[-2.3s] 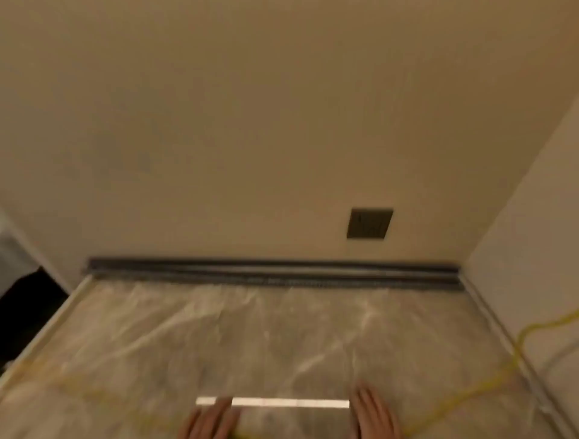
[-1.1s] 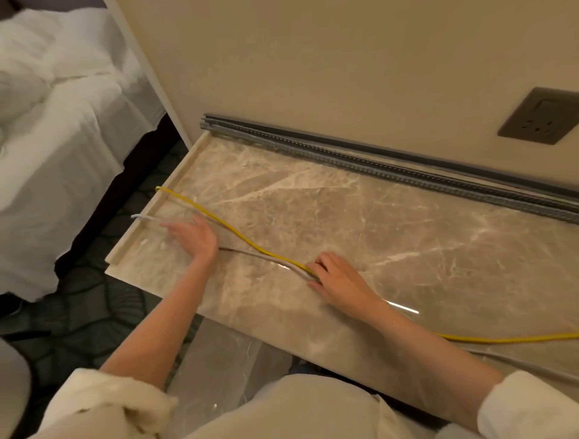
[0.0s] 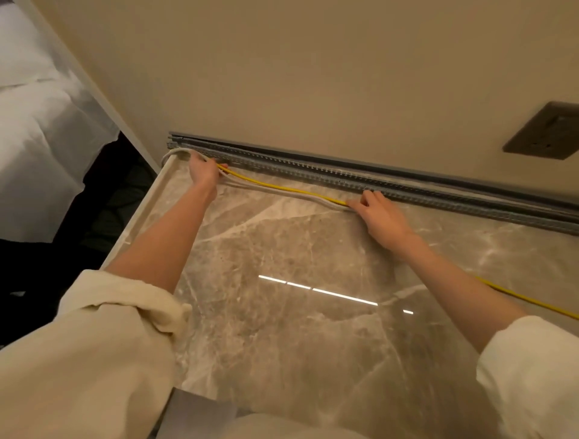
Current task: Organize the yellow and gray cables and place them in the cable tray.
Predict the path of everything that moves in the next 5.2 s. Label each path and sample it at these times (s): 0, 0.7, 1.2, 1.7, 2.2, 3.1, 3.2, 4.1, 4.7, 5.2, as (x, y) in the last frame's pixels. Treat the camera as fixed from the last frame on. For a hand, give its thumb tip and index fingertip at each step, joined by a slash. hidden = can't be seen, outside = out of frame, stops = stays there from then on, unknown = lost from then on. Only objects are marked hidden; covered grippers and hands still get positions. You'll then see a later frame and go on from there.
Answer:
yellow and gray cables: (344, 204) (392, 226) (422, 243) (376, 216) (389, 180) (392, 190) (393, 190) (390, 193) (392, 193) (410, 196)
left hand: (211, 163)/(191, 152) (340, 207)/(336, 191) (422, 248)/(426, 224) (437, 235)/(436, 231) (475, 191)/(467, 192) (463, 199)/(460, 194) (462, 200)/(459, 193) (455, 200)/(456, 196) (464, 209)/(454, 208) (505, 229)/(512, 212)
right hand: (364, 218)/(350, 197) (415, 243)/(418, 230) (499, 282)/(509, 276) (522, 266)/(531, 265) (578, 226)/(570, 214) (562, 214)/(566, 220) (564, 213)/(571, 218) (573, 241)/(561, 215) (566, 243)/(557, 217) (572, 258)/(571, 215)

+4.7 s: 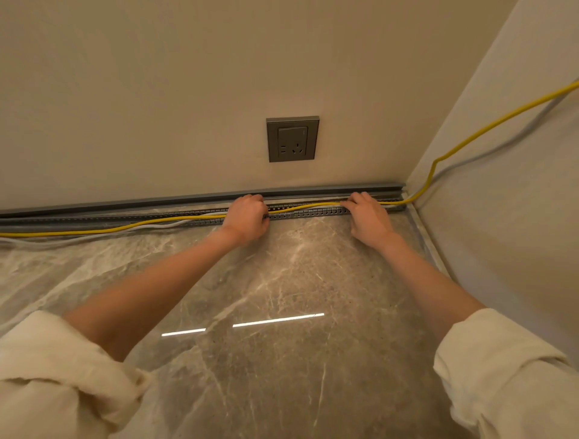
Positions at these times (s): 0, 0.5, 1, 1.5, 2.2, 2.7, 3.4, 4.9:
yellow and gray cables: (210, 216) (229, 215) (241, 215) (237, 216) (238, 215) (236, 215) (224, 217) (205, 215)
left hand: (267, 215)/(264, 216) (303, 223)/(307, 207) (309, 215)/(325, 202) (300, 219)/(324, 202) (298, 217)/(321, 200) (296, 222)/(318, 202) (201, 233)/(207, 213) (95, 222)/(101, 219)
right hand: (353, 221)/(343, 201) (360, 231)/(349, 197) (400, 210)/(392, 197) (403, 205)/(399, 204) (401, 212)/(400, 197) (396, 223)/(392, 196) (286, 237)/(275, 201) (160, 217)/(161, 210)

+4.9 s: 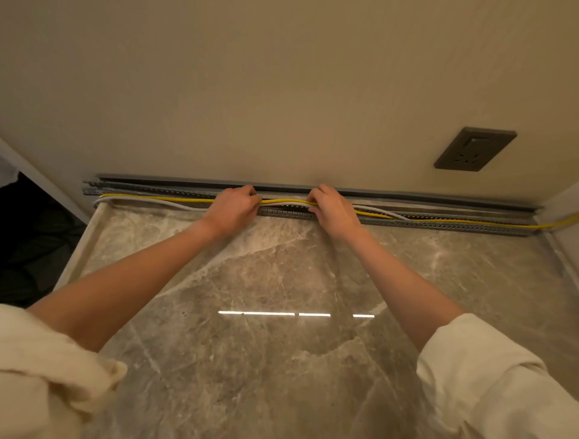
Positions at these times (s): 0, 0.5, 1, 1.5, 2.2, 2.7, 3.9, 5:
yellow and gray cables: (362, 211) (360, 213) (359, 216) (358, 216) (328, 213) (315, 210) stops
left hand: (257, 202)/(254, 199) (254, 202)/(253, 198) (252, 204)/(252, 207) (250, 214)/(254, 200) (124, 201)/(117, 188) (104, 197)/(99, 200) (63, 191)/(78, 180) (119, 191)/(119, 185)
right hand: (311, 206)/(311, 200) (309, 207)/(309, 204) (314, 220)/(309, 203) (317, 226)/(312, 206) (210, 201)/(208, 186) (196, 202)/(190, 191) (195, 203)/(191, 197) (213, 208)/(188, 192)

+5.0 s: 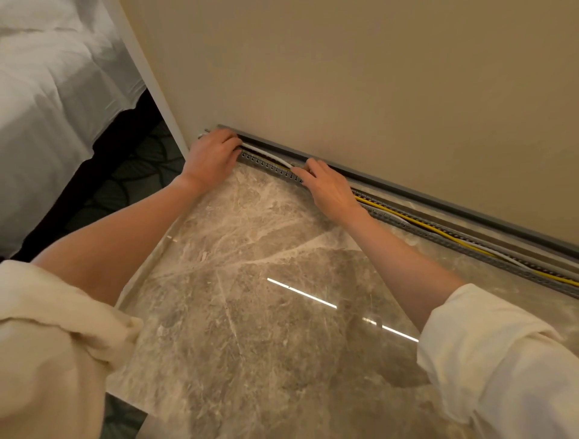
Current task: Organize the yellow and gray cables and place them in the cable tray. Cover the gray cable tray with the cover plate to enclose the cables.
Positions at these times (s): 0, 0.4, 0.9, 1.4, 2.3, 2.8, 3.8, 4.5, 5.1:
yellow and gray cables: (430, 229) (440, 234) (498, 264) (569, 290) stops
long gray cover plate: (385, 186) (385, 186) (385, 186) (403, 189) (366, 190) (359, 180) (349, 193) (350, 189) (351, 187)
left hand: (237, 149)/(238, 143) (231, 162)/(239, 147) (303, 175)/(316, 158) (465, 221)/(476, 203) (466, 232)/(487, 226) (472, 227)/(483, 215) outside outside outside
right hand: (317, 190)/(298, 167) (322, 191)/(300, 168) (408, 227)/(407, 205) (578, 299)/outside outside outside outside outside outside

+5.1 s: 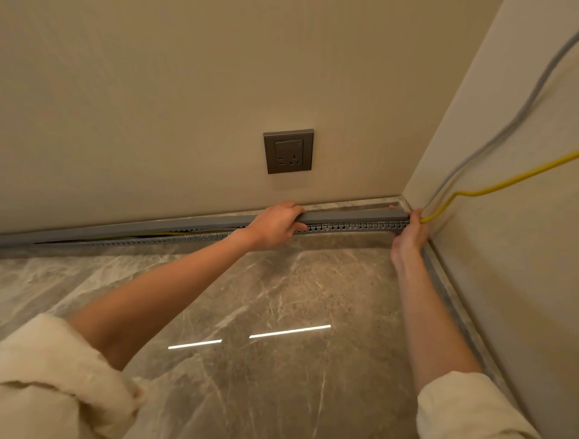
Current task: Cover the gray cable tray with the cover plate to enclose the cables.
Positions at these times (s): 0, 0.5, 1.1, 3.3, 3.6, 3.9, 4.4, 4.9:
gray slotted cable tray: (181, 239) (182, 241) (181, 239) (187, 240) (184, 247) (190, 248) (192, 253) (197, 252)
long gray cover plate: (176, 225) (178, 227) (177, 225) (185, 228) (181, 236) (185, 238) (184, 245) (171, 246)
left hand: (305, 224)/(302, 216) (305, 224)/(302, 218) (309, 218)/(307, 216) (334, 230)/(337, 210) (306, 237)/(301, 232) (305, 239)/(300, 235) (284, 249)/(281, 228) (149, 259)/(146, 228)
right hand: (416, 211)/(408, 213) (427, 207)/(413, 212) (432, 199)/(416, 205) unknown

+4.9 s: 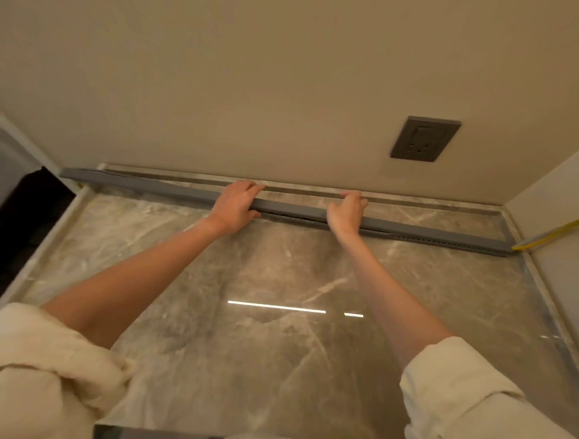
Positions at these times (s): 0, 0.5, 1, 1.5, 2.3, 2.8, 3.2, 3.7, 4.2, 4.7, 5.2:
gray slotted cable tray: (285, 219) (289, 221) (263, 216) (258, 213) (251, 213) (255, 211) (262, 206) (177, 196) (119, 188) (266, 216) (267, 214)
long gray cover plate: (280, 208) (284, 210) (258, 205) (255, 201) (248, 203) (250, 203) (259, 199) (269, 202) (256, 203) (264, 209) (265, 207)
left hand: (258, 215)/(260, 186) (187, 202)/(191, 175) (136, 193)/(140, 179) (135, 189)/(140, 178) (118, 183)/(123, 173) (113, 187)/(117, 173) (83, 187)/(89, 166) (88, 187)/(90, 166) (102, 156)/(86, 177) (108, 166)/(96, 181) (106, 163)/(92, 182)
right hand: (334, 204)/(344, 195) (240, 199)/(239, 187) (176, 195)/(182, 186) (175, 189)/(184, 185) (147, 194)/(160, 183) (139, 189)/(152, 183) (146, 183)/(162, 181) (131, 159)/(138, 184) (137, 181)/(130, 190) (130, 176)/(134, 187) (128, 169)/(136, 187)

